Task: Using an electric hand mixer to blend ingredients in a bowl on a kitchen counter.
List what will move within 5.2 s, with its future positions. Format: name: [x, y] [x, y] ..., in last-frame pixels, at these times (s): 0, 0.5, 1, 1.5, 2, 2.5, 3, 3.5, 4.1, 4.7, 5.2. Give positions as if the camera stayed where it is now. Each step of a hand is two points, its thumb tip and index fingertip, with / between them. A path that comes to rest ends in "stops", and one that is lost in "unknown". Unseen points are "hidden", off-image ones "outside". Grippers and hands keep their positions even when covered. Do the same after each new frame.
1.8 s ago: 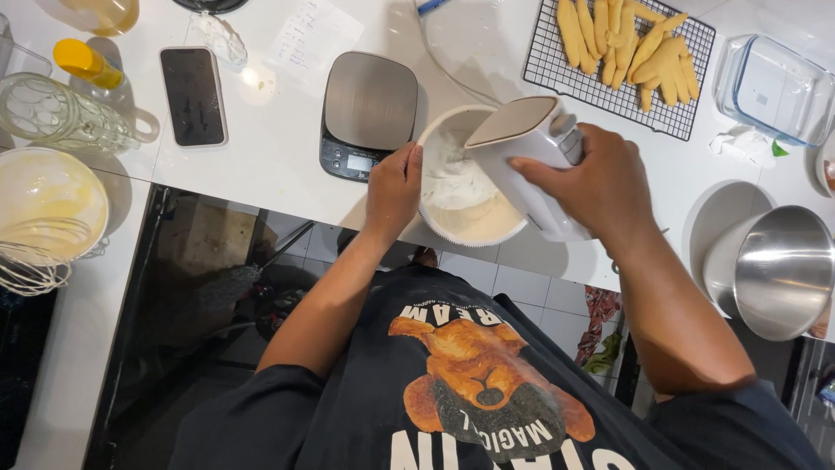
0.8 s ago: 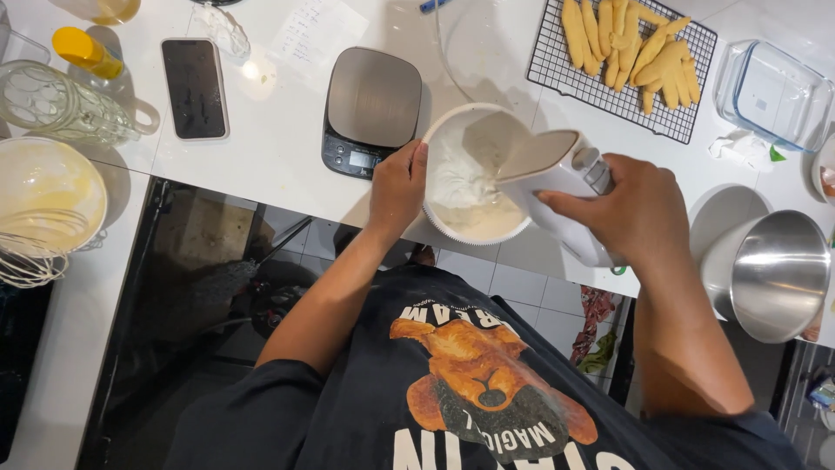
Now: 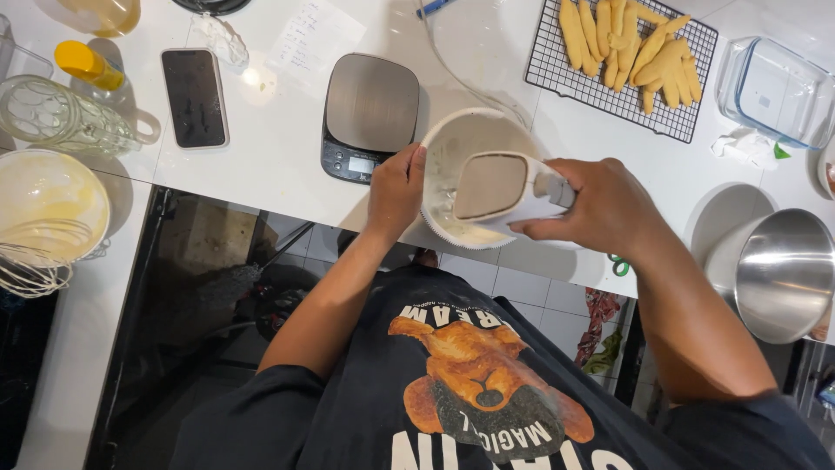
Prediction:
white electric hand mixer: [511, 196] [516, 160] [525, 193] [541, 212] [540, 213] [548, 178] [547, 175] [534, 195] [545, 206] [532, 175] [531, 224]
left hand: [422, 150]/[428, 153] [422, 150]/[427, 154] [423, 149]/[427, 152] [424, 148]/[427, 150] [424, 149]/[426, 152] [424, 150]/[425, 153] [423, 150]/[425, 151] [424, 149]/[425, 149] [420, 149]/[426, 173] [422, 150]/[423, 151] [423, 149]/[425, 150]
right hand: [516, 228]/[538, 191] [503, 162]/[553, 176] [531, 226]/[550, 183] [532, 231]/[565, 213] [530, 233]/[564, 215] [530, 177]/[580, 184] [539, 185]/[582, 188] [533, 215]/[565, 194] [536, 223]/[561, 215] [529, 174]/[552, 171] [580, 202]/[540, 183]

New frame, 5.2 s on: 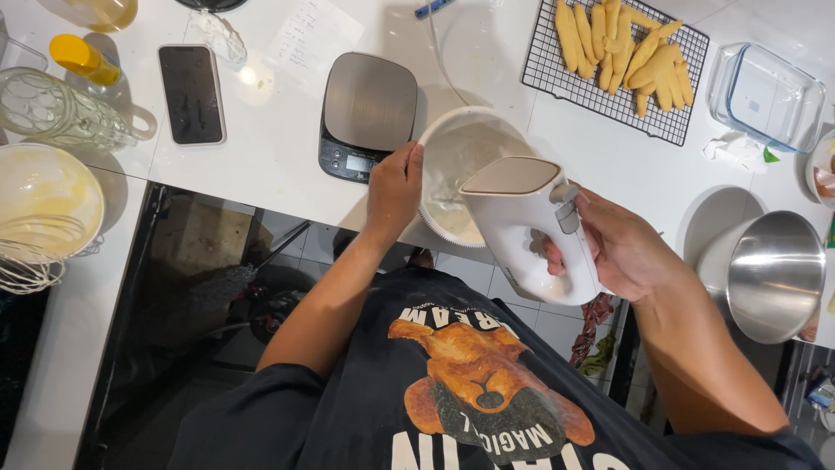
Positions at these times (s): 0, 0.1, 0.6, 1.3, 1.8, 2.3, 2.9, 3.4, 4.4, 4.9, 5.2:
white electric hand mixer: [527, 223] [533, 227] [559, 199] [539, 203] [666, 227] [780, 261] [728, 247] [708, 249] hidden hidden [619, 201]
left hand: [419, 149]/[421, 150] [419, 149]/[421, 150] [417, 150]/[427, 167] [420, 148]/[423, 151] [417, 150]/[428, 167] [434, 143]/[434, 173] [425, 129]/[424, 149] [534, 176]/[531, 65] [529, 178]/[670, 140] unknown
right hand: [576, 200]/[536, 183] [562, 220]/[543, 185] [556, 216]/[577, 158] [557, 224]/[563, 165] [689, 258]/[682, 247] [818, 328]/[818, 324] [751, 322]/[748, 306] [690, 294]/[691, 273] unknown

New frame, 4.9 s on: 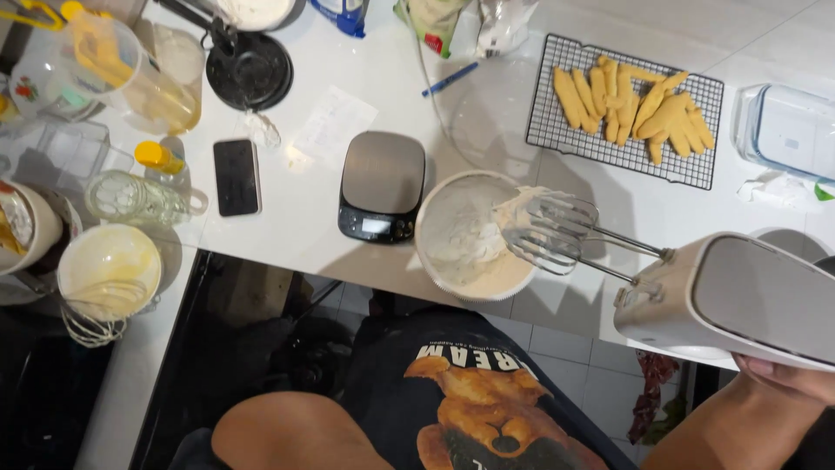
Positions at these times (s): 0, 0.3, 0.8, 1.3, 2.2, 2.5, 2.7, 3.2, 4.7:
white electric hand mixer: hidden [632, 303] [542, 298] [524, 282] [531, 282] [578, 303] [545, 324] [572, 312] [566, 278]

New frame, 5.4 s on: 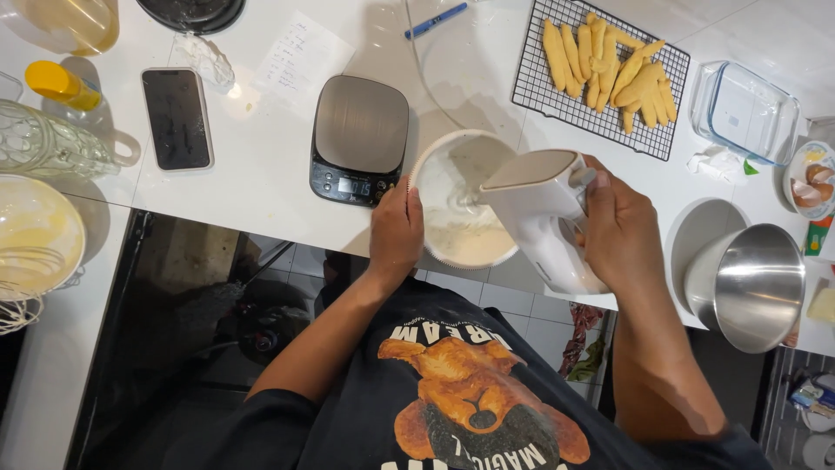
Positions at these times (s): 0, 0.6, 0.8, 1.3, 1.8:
white electric hand mixer: [540, 215] [531, 219] [535, 218] [548, 237] [573, 224]
right hand: [602, 176]/[572, 159] [584, 185]/[563, 160] [614, 171]/[577, 154] [602, 213]/[572, 214] [578, 249]/[585, 209]

